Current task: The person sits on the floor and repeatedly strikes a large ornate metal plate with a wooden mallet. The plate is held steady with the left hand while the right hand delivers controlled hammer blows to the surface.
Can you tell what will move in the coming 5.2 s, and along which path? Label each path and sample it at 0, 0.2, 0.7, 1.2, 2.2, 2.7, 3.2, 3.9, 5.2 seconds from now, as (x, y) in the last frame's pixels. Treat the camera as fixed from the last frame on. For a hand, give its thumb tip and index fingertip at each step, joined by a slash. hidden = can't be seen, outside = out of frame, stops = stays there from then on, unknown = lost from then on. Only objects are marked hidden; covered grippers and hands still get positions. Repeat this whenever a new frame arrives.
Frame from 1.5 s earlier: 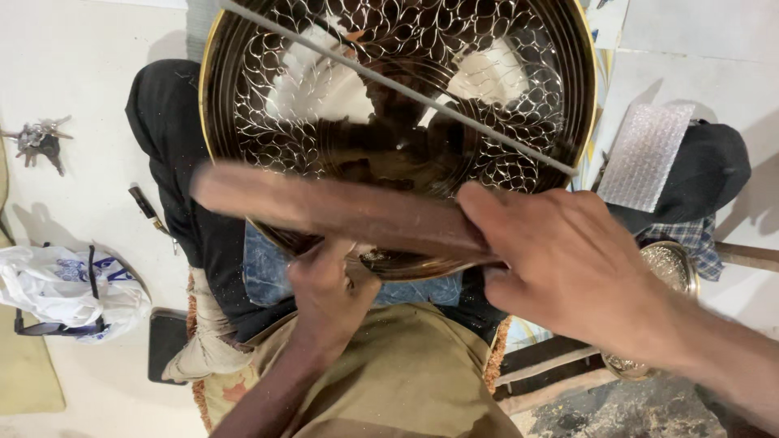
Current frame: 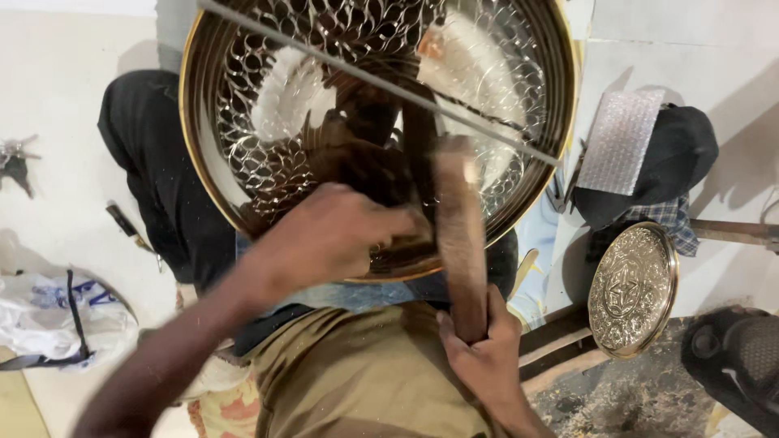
wooden mallet: (461, 241) (477, 230) (324, 174) (356, 216) (493, 284) (449, 260) (469, 206) (341, 221) (529, 276)
small metal chisel: hidden (353, 240) (343, 237) (345, 254) hidden hidden (367, 242) (351, 258) hidden
left hand: (370, 243)/(411, 217) (355, 235)/(363, 213) (346, 263)/(344, 224) (357, 254)/(337, 225) (400, 252)/(427, 255) (370, 255)/(418, 253) (353, 262)/(374, 221) (353, 263)/(356, 240) (404, 271)/(422, 262)
right hand: (444, 319)/(465, 308) (436, 311)/(455, 288) (474, 279)/(467, 239) (515, 262)/(490, 231) (445, 318)/(467, 314) (454, 311)/(465, 305) (451, 303)/(468, 283) (497, 248)/(475, 220) (451, 318)/(465, 315)

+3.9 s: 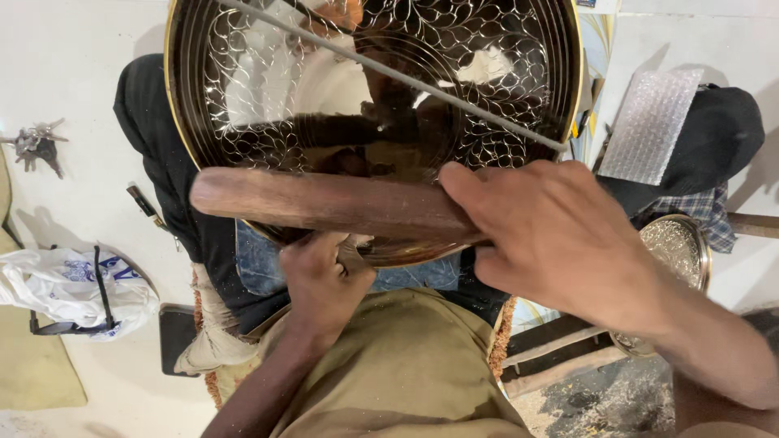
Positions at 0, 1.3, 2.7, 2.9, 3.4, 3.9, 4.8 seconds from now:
wooden mallet: (341, 206) (540, 268) (371, 146) (341, 99) (354, 198) (412, 202) (506, 235)
small metal chisel: (353, 243) hidden (366, 223) (368, 226) (369, 241) (386, 232) hidden
left hand: (355, 249)/(358, 226) (404, 258)/(424, 250) (359, 243)/(364, 217) (352, 242)/(359, 221) (366, 252)/(370, 230) (375, 247)/(410, 211) (416, 241)/(437, 221)
right hand: (501, 237)/(478, 208) (457, 307)/(471, 304) (477, 254)/(466, 205) (456, 238)/(453, 192) (513, 243)/(484, 207) (504, 276)/(503, 238) (462, 309)/(484, 290)

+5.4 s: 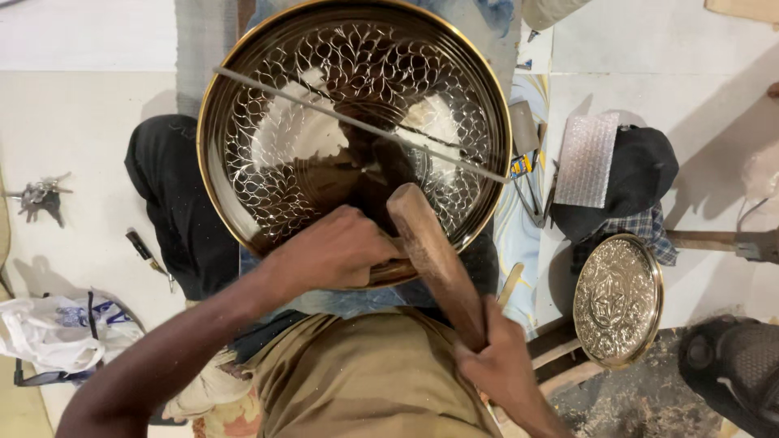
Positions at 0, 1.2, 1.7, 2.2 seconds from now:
wooden mallet: (439, 265) (352, 232) (352, 177) (410, 226)
small metal chisel: hidden (359, 262) (378, 246) (383, 260)
left hand: (374, 258)/(415, 252) (350, 263)/(355, 241) (363, 268)/(377, 235) (376, 270)/(401, 239)
right hand: (457, 325)/(472, 305) (471, 268)/(442, 211) (478, 274)/(459, 240) (480, 299)/(478, 262)

